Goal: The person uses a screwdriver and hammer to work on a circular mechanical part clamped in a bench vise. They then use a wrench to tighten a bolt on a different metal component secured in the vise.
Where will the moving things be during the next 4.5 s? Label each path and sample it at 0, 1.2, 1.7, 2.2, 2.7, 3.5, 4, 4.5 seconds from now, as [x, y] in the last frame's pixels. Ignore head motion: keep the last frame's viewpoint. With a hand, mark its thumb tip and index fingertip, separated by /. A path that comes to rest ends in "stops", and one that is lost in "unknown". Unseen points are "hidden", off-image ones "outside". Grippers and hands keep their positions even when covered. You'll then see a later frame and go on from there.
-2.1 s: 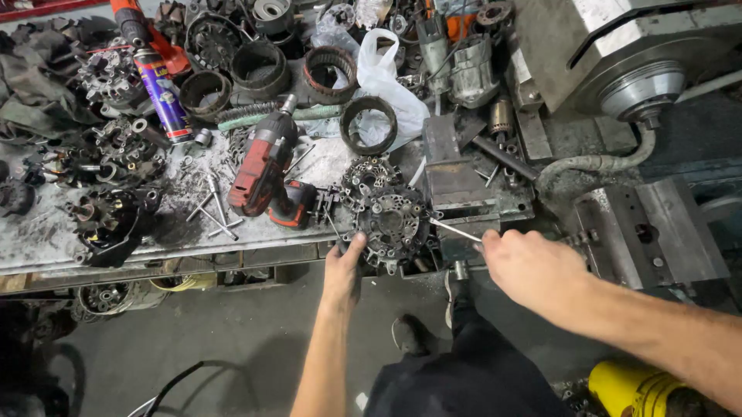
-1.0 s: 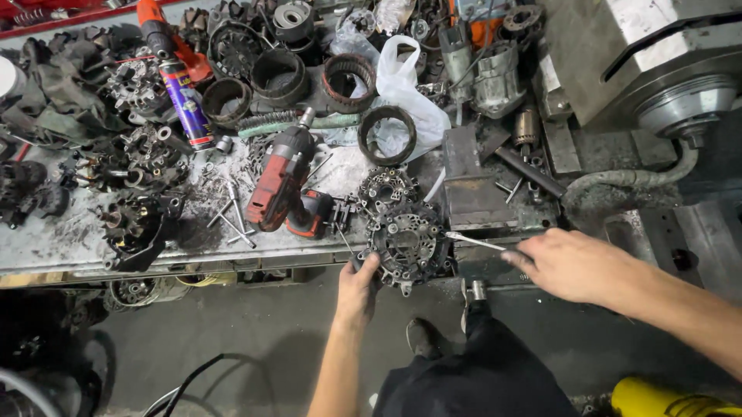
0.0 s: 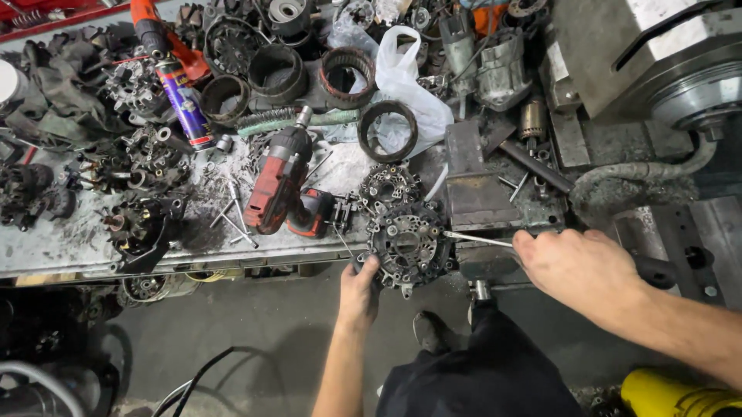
large black-handled screwdriver: [517, 247] [516, 235] [514, 248] [518, 256] [507, 297] [678, 268] [526, 311] [509, 304]
left hand: [373, 261]/[377, 255] [371, 266]/[372, 260] [371, 276]/[370, 270] [372, 273]/[372, 267] [371, 266]/[374, 260] [347, 262]/[361, 259] [369, 265]/[380, 256] [371, 262]/[381, 253]
right hand: [537, 255]/[546, 252] [548, 242]/[546, 237] [537, 253]/[535, 244] [532, 268]/[536, 254] [491, 286]/[516, 311] [712, 218]/[686, 221] [528, 318]/[517, 318] [510, 314]/[494, 290]

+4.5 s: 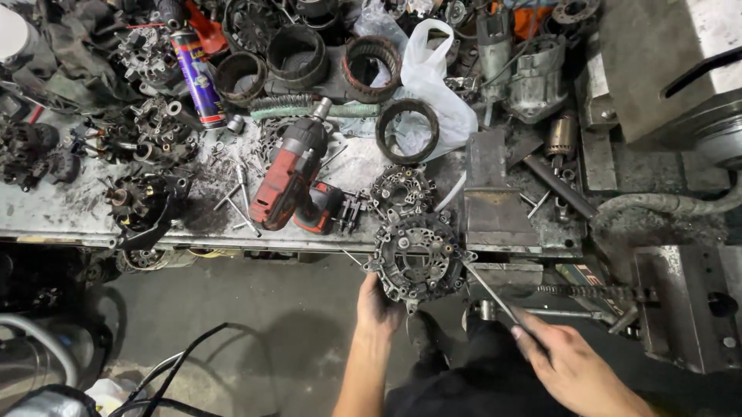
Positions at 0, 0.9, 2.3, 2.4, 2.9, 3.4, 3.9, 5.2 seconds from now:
large black-handled screwdriver: [519, 327] [524, 344] [495, 347] [513, 350] [502, 331] [537, 339] [514, 333] [547, 293]
small black-handled screwdriver: [363, 266] [364, 267] [367, 263] [365, 263] [365, 263] [361, 260] [356, 255] [322, 296]
left hand: [379, 262]/[389, 254] [377, 264]/[390, 254] [382, 259]/[393, 253] [380, 258]/[392, 252] [381, 261]/[392, 254] [375, 256]/[388, 250] [366, 253]/[384, 244] [334, 290]/[341, 306]
right hand: [520, 338]/[505, 310] [523, 333]/[531, 346] [495, 335]/[476, 328] [520, 341]/[487, 318] [504, 350]/[499, 317] [532, 364]/[524, 336] [517, 354]/[512, 332] [554, 307]/[552, 286]

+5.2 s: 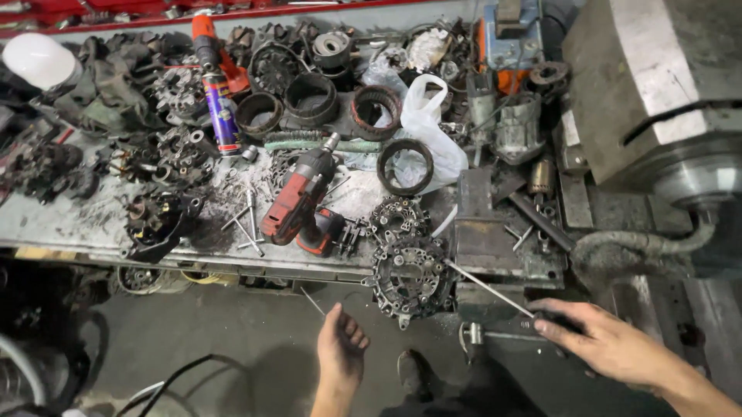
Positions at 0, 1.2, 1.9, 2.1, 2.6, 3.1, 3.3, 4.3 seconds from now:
large black-handled screwdriver: [534, 316] [523, 305] [532, 290] [538, 280] [506, 329] [504, 338] [508, 331] [517, 316]
small black-handled screwdriver: [323, 313] [478, 270] [454, 281] [451, 289] [443, 294] [437, 278] stops
left hand: [335, 308]/[340, 325] [482, 292]/[468, 284] [460, 304]/[445, 294] [458, 312]/[442, 302] [450, 317]/[434, 308] [443, 302]/[429, 295] [442, 301]/[428, 291] [441, 305]/[422, 289]
right hand: [541, 328]/[539, 312] [539, 340]/[531, 336] [571, 328]/[554, 305] [581, 324]/[556, 289] [536, 375]/[515, 341] [518, 345]/[526, 360] [529, 344]/[529, 350] [554, 360]/[532, 327]

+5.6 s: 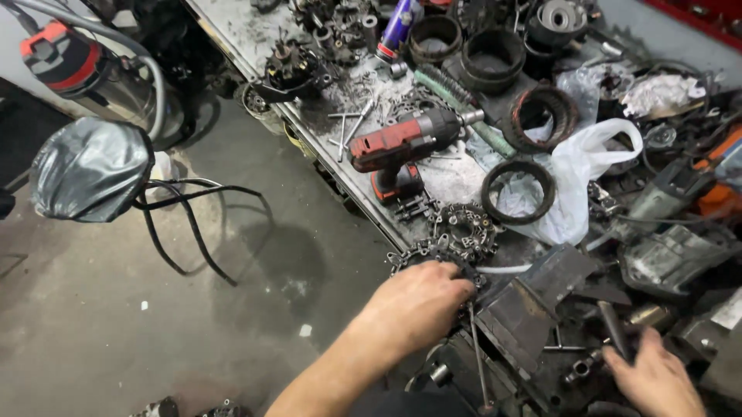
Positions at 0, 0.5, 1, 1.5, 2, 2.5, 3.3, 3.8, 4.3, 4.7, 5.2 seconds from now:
small black-handled screwdriver: [460, 276] [448, 277] [420, 248] [449, 283] [459, 283] [480, 294] [486, 286] [475, 282] [474, 285] [484, 282] [468, 286]
steel hammer: [613, 328] [655, 329] [647, 276] [646, 296] [612, 280] [598, 269] [616, 269] [579, 299] [626, 335] [614, 296] [589, 308]
left hand: [450, 305]/[456, 298] [450, 302]/[454, 260] [445, 245]/[442, 248] [448, 255]/[462, 281] [460, 262]/[467, 290] [493, 280]/[486, 299] [512, 312]/[497, 308] [505, 314]/[496, 310] [501, 315]/[502, 304] [479, 283]/[501, 286] [505, 301]/[514, 272]
right hand: [613, 355]/[649, 343] [709, 344]/[693, 318] [616, 313]/[636, 229] [636, 324]/[637, 264] [616, 320]/[612, 268] [617, 302]/[596, 260] [646, 300]/[633, 292] [613, 340]/[603, 309] [622, 364]/[612, 323] [641, 354]/[635, 325] [608, 344]/[597, 306]

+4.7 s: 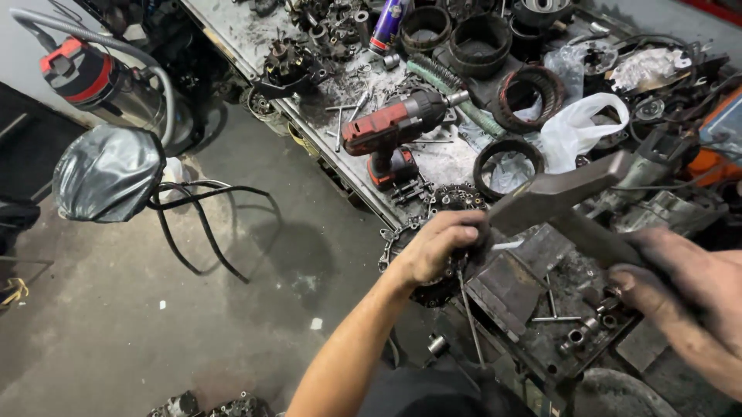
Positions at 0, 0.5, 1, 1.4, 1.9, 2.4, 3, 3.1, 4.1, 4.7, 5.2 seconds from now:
large black-handled screwdriver: [481, 361] [481, 361] [481, 361] [481, 361] [481, 361] [481, 361] [481, 361] [481, 361] [525, 357] [523, 355] [532, 316]
small black-handled screwdriver: [473, 237] [459, 242] [459, 239] [462, 242] [441, 246] [444, 233] [465, 235] [463, 233] [390, 201] [344, 241] [343, 244]
steel hammer: [580, 224] [562, 237] [523, 244] [546, 223] [594, 270] [619, 286] [599, 270] stops
left hand: [468, 236]/[489, 241] [493, 252]/[500, 226] [489, 253]/[486, 246] [466, 237]/[471, 251] [445, 229]/[457, 256] [437, 211]/[457, 228] [481, 224]/[481, 250] [487, 230]/[476, 254] [417, 196]/[402, 220] [352, 212]/[344, 230] [353, 219]/[344, 239]
right hand: [615, 284]/[609, 261] [585, 279]/[573, 244] [577, 296]/[568, 241] [585, 277]/[577, 245] [628, 327]/[624, 291] [643, 339]/[645, 303] [584, 323]/[608, 295] [533, 357]/[569, 336] [538, 409]/[536, 358] [536, 402]/[533, 359] [536, 342]/[543, 319]

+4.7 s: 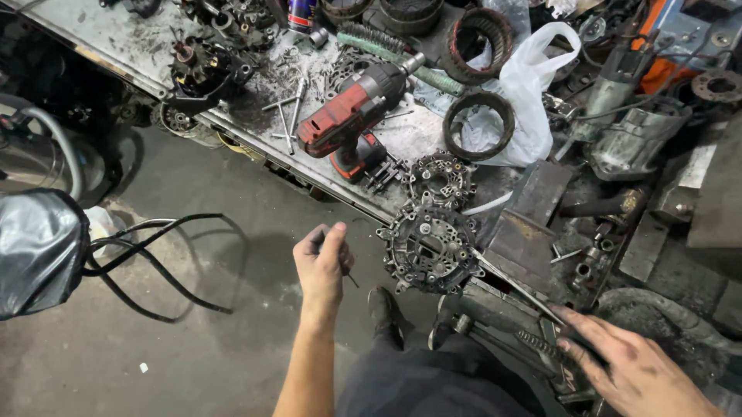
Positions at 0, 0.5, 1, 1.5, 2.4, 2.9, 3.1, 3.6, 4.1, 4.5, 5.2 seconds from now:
large black-handled screwdriver: [556, 320] [561, 282] [541, 275] [587, 304] [377, 183] [378, 190] [373, 185] [359, 150] [349, 128] [367, 134] [378, 149]
small black-handled screwdriver: [341, 263] [342, 268] [322, 301] [387, 282] hidden hidden hidden [295, 121] [276, 86] [285, 55] hidden
red and black cordless impact wrench: [354, 114] [354, 114] [354, 114] [354, 114] [354, 114] [354, 114] [354, 114] [388, 90] [432, 58] [426, 48] [438, 48]
left hand: [339, 229]/[337, 251] [344, 237]/[341, 262] [311, 265]/[312, 288] [414, 296]/[403, 291] [328, 184]/[343, 178] [328, 186]/[339, 176] [330, 194]/[328, 176] [331, 188]/[333, 167] [323, 154]/[326, 136] [340, 143]/[342, 134] [343, 142]/[356, 137]
right hand: [577, 358]/[561, 315] [568, 305]/[561, 275] [549, 302]/[542, 267] [582, 332]/[575, 301] [487, 371]/[497, 364] [491, 289]/[515, 272] [420, 132]/[416, 85] [380, 94]/[376, 81] [422, 53]/[416, 36] [450, 76]/outside [416, 406]/outside

